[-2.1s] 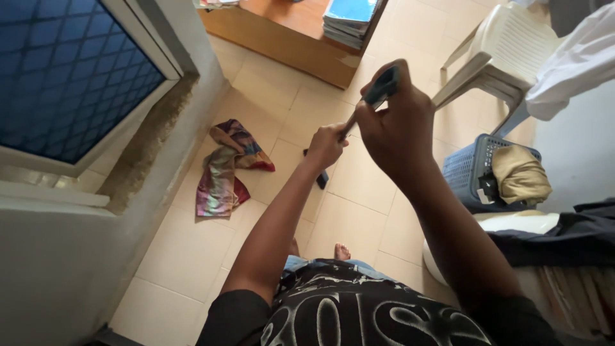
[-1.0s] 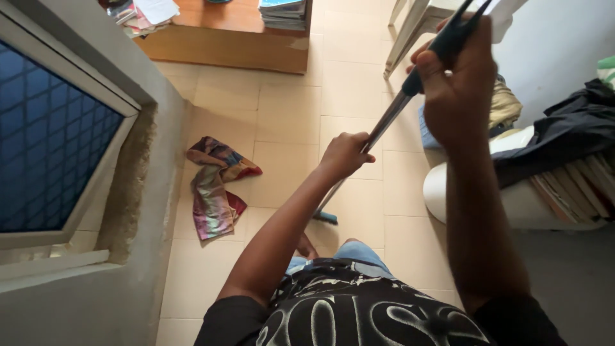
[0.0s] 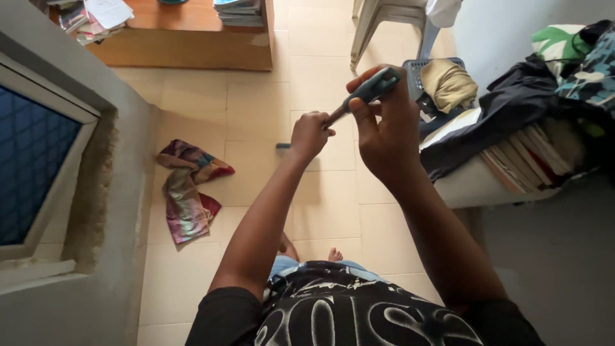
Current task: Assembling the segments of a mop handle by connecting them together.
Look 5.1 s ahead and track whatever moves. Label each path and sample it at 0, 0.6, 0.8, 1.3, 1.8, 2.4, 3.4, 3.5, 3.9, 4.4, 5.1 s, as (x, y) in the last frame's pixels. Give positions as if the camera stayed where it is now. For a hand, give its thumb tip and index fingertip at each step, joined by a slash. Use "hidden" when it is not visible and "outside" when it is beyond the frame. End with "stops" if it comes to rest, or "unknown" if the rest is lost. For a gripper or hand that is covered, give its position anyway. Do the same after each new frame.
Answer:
mop with metal handle and teal grip: (334, 117) (373, 144) (376, 149) (369, 145) (396, 134) (436, 143) (447, 118) (457, 116) (478, 126) (478, 128) (470, 109)
left hand: (333, 132)/(328, 127) (361, 166)/(353, 155) (363, 177)/(354, 167) (360, 161)/(353, 154) (381, 146)/(373, 139) (417, 168)/(411, 159) (420, 135)/(419, 129) (427, 135)/(427, 127) (447, 155)/(446, 143) (450, 154)/(450, 143) (435, 119)/(443, 118)
right hand: (351, 95)/(367, 76) (431, 81)/(457, 55) (428, 89)/(446, 69) (403, 132)/(416, 112) (453, 115)/(480, 92) (508, 82)/(533, 60) (526, 97)/(555, 83) (547, 93)/(581, 75) (579, 78)/outside (558, 80)/(583, 60) (561, 85)/(593, 66)

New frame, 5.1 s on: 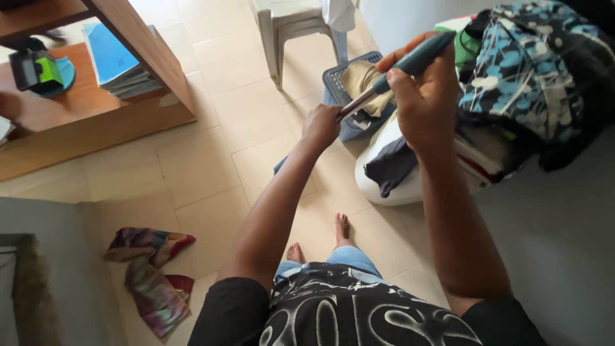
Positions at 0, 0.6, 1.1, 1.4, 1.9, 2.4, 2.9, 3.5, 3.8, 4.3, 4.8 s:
mop with metal handle and teal grip: (350, 109) (359, 90) (356, 85) (344, 86) (330, 90) (293, 97) (246, 121) (227, 125) (224, 128) (219, 144) (203, 151)
left hand: (336, 121)/(343, 118) (340, 115)/(347, 112) (338, 121)/(345, 116) (329, 112)/(336, 101) (315, 107)/(322, 99) (291, 124)/(293, 114) (254, 146)/(258, 143) (236, 134)/(240, 131) (238, 135)/(237, 130) (234, 167)/(235, 162) (214, 167)/(221, 159)
right hand: (394, 75)/(408, 54) (411, 3)/outside (387, 3)/outside (374, 19)/outside (360, 38)/(377, 19) (286, 21)/outside (219, 55)/(226, 24) (190, 119)/(195, 89) (178, 102)/(186, 68) (172, 65)/(177, 19) (152, 103)/(165, 60)

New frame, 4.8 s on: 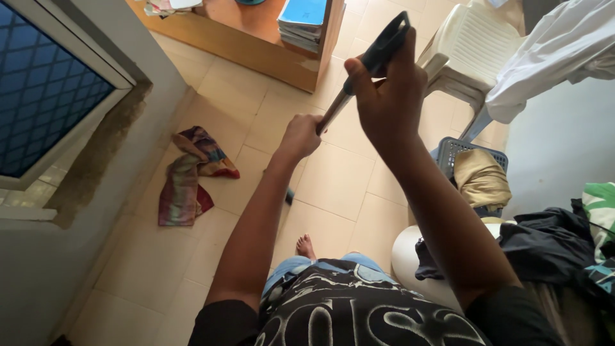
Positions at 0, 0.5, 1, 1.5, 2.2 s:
mop with metal handle and teal grip: (329, 115) (332, 111) (339, 106) (305, 102) (262, 87)
left hand: (315, 132)/(324, 130) (330, 124)/(330, 123) (335, 121)/(340, 114) (305, 119)/(309, 110) (270, 105)/(271, 98)
right hand: (348, 59)/(382, 37) (321, 91)/(348, 73) (346, 63)/(380, 45) (301, 56)/(330, 36) (246, 45)/(257, 4)

